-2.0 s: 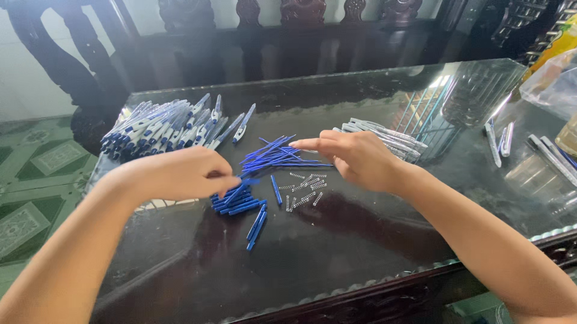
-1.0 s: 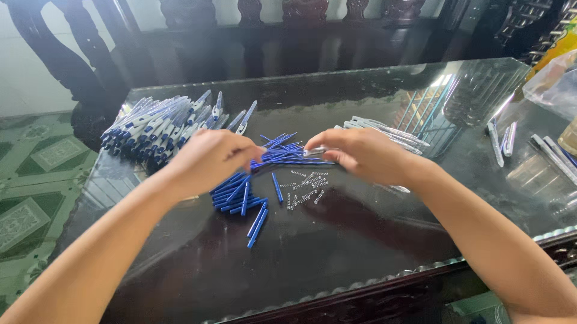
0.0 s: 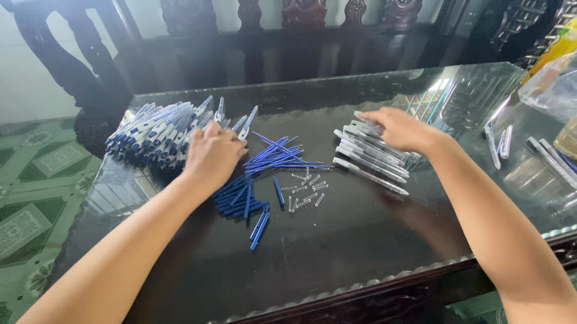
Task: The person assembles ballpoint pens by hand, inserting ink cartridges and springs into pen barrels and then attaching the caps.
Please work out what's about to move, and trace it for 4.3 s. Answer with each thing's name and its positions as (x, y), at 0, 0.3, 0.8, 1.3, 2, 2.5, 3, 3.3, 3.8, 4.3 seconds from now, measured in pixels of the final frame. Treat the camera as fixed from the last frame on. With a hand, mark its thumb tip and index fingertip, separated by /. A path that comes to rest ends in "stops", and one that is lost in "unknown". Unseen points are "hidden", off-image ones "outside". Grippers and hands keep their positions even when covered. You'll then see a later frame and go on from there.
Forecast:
white and blue ballpoint pen: (247, 124) (243, 131) (283, 144) (292, 176) (289, 176) (290, 186) (326, 154) (321, 159) (318, 164) (335, 164)
blue plastic pen tube: hidden hidden hidden hidden hidden hidden (254, 171) (260, 208) (294, 230) (294, 230)
left hand: (244, 152)/(241, 148) (238, 151)/(236, 156) (264, 161)/(268, 163) (290, 175)/(276, 184) (292, 175)/(283, 186) (286, 189)/(274, 197) (230, 174)/(227, 194) (238, 211)/(216, 203) (259, 163)/(253, 173) (252, 156)/(249, 147)
right hand: (388, 129)/(360, 120) (387, 123)/(369, 111) (306, 157)/(305, 118) (308, 179)/(302, 174) (309, 172)/(299, 176) (306, 187)/(298, 187) (330, 152)/(305, 145) (330, 159)/(300, 157) (320, 168)/(309, 164) (341, 168)/(333, 168)

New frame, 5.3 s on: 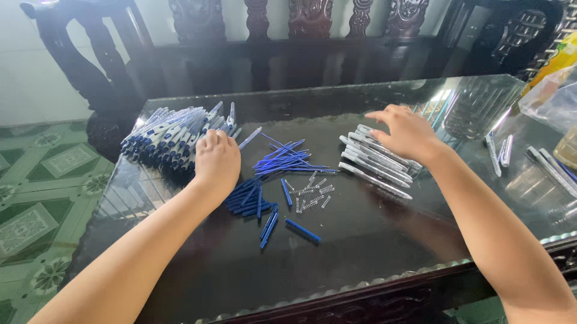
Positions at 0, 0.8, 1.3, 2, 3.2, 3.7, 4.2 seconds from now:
white and blue ballpoint pen: (245, 141) (251, 109) hidden (311, 171) (345, 162) (348, 168) (340, 168)
left hand: (225, 157)/(226, 150) (235, 123)/(231, 127) (282, 175)/(288, 171) (292, 184)/(271, 195) (295, 177)/(293, 184) (245, 155)/(245, 156) (260, 161)/(259, 159)
right hand: (373, 133)/(369, 119) (345, 137)/(338, 118) (314, 181)/(303, 179) (309, 188)/(292, 180) (318, 177)/(309, 171) (342, 176)/(330, 177) (324, 177)/(320, 176)

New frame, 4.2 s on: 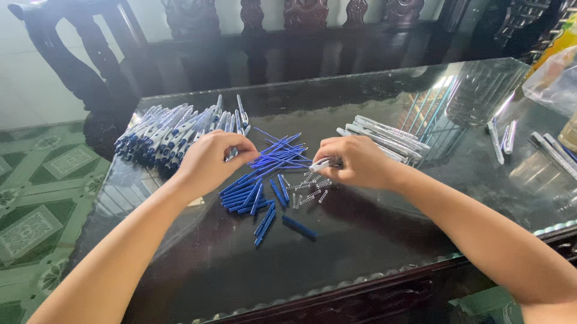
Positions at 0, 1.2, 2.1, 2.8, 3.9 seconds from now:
white and blue ballpoint pen: (326, 163) (354, 146) hidden hidden hidden
white and blue ballpoint pen: hidden hidden (264, 160) (299, 179) (301, 169)
left hand: (254, 157)/(254, 155) (218, 169)/(210, 164) (284, 159)/(246, 159) (282, 176)/(268, 183) (288, 174)/(282, 182)
right hand: (321, 170)/(318, 169) (350, 137)/(343, 121) (306, 168)/(299, 120) (308, 177)/(302, 181) (320, 174)/(290, 170)

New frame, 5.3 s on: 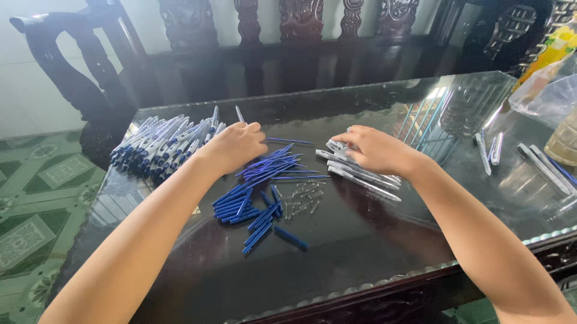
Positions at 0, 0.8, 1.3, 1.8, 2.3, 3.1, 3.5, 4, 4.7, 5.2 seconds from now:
white and blue ballpoint pen: hidden (290, 179) (287, 185) (289, 182) (296, 185) (326, 163) (327, 167) (321, 173) (362, 133) hidden
blue plastic pen tube: hidden hidden hidden hidden (278, 188) (244, 199) hidden hidden hidden hidden
left hand: (252, 150)/(252, 155) (265, 181)/(269, 185) (269, 190)/(256, 197) (269, 187)/(253, 201) (269, 193)/(255, 207) (256, 215)/(227, 200) (245, 169)/(239, 173) (261, 174)/(253, 178) (280, 143)/(268, 143) (259, 127)/(247, 123)
right hand: (351, 156)/(337, 146) (300, 184)/(284, 173) (301, 188)/(276, 179) (308, 182)/(279, 177) (307, 185)/(286, 185) (327, 158)/(301, 163) (327, 171)/(312, 174) (306, 188)/(310, 180) (362, 141)/(351, 128) (363, 145)/(353, 132)

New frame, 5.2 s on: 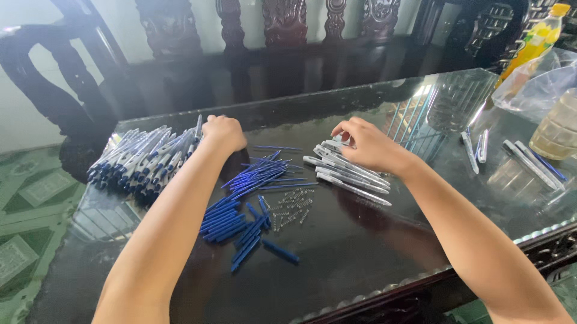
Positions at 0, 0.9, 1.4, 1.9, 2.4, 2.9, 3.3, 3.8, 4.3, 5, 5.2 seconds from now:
white and blue ballpoint pen: (225, 131) (281, 194) (278, 202) (310, 171) (297, 181) (321, 176) (328, 172) (333, 153) hidden hidden hidden
white and blue ballpoint pen: hidden (212, 155) (212, 155) (212, 155) (212, 155) (212, 155) (212, 155) (216, 154) (236, 151) (240, 222) (232, 210)
left hand: (243, 137)/(230, 134) (260, 201)/(250, 200) (266, 205)/(245, 227) (230, 194)/(208, 218) (274, 185)/(270, 199) (239, 160)/(240, 166) (229, 160)/(218, 154) (220, 178)/(203, 171) (213, 165)/(209, 144) (263, 211)/(245, 217) (252, 206)/(238, 214)
right hand: (347, 152)/(337, 139) (280, 201)/(275, 192) (277, 208)/(266, 203) (309, 167)/(284, 162) (308, 185)/(274, 185) (317, 186)/(302, 183) (327, 176)/(306, 179) (343, 158)/(323, 144) (307, 157)/(298, 118) (278, 215)/(268, 208) (281, 203)/(262, 198)

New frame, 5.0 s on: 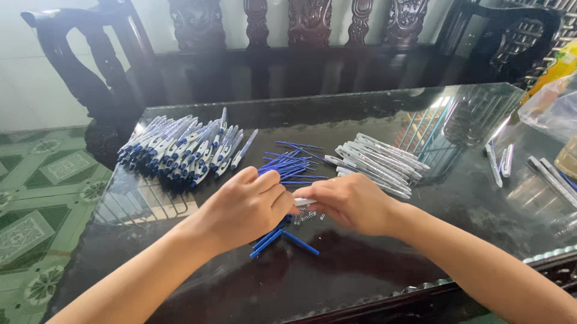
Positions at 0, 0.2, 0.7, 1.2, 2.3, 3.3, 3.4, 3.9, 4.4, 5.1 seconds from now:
white and blue ballpoint pen: (305, 202) (298, 190) (329, 180) (317, 187) (373, 152) hidden hidden hidden hidden hidden
white and blue ballpoint pen: (243, 149) (243, 149) (243, 149) (243, 149) (250, 148) (306, 187) (306, 189) (324, 181) (336, 174) (340, 181)
blue plastic pen tube: hidden hidden (273, 222) (256, 238) (256, 238) (256, 238) (256, 238) (256, 238) (256, 238) hidden
blue plastic pen tube: hidden hidden hidden hidden hidden hidden hidden (287, 184) (254, 197) hidden
left hand: (295, 203)/(276, 206) (284, 197)/(269, 203) (260, 226)/(241, 221) (297, 202)/(292, 208) (250, 169)/(234, 151) (289, 186)/(278, 197) (284, 189)/(274, 201) (270, 187)/(251, 208) (275, 215)/(251, 200) (254, 170)/(249, 174)
right hand: (308, 208)/(298, 201) (312, 197)/(293, 190) (322, 186)/(321, 179) (312, 195)/(302, 192) (379, 159)/(356, 148) (308, 185)/(299, 187) (310, 189)/(303, 192) (325, 184)/(299, 181) (336, 170)/(309, 172) (344, 187)/(336, 185)

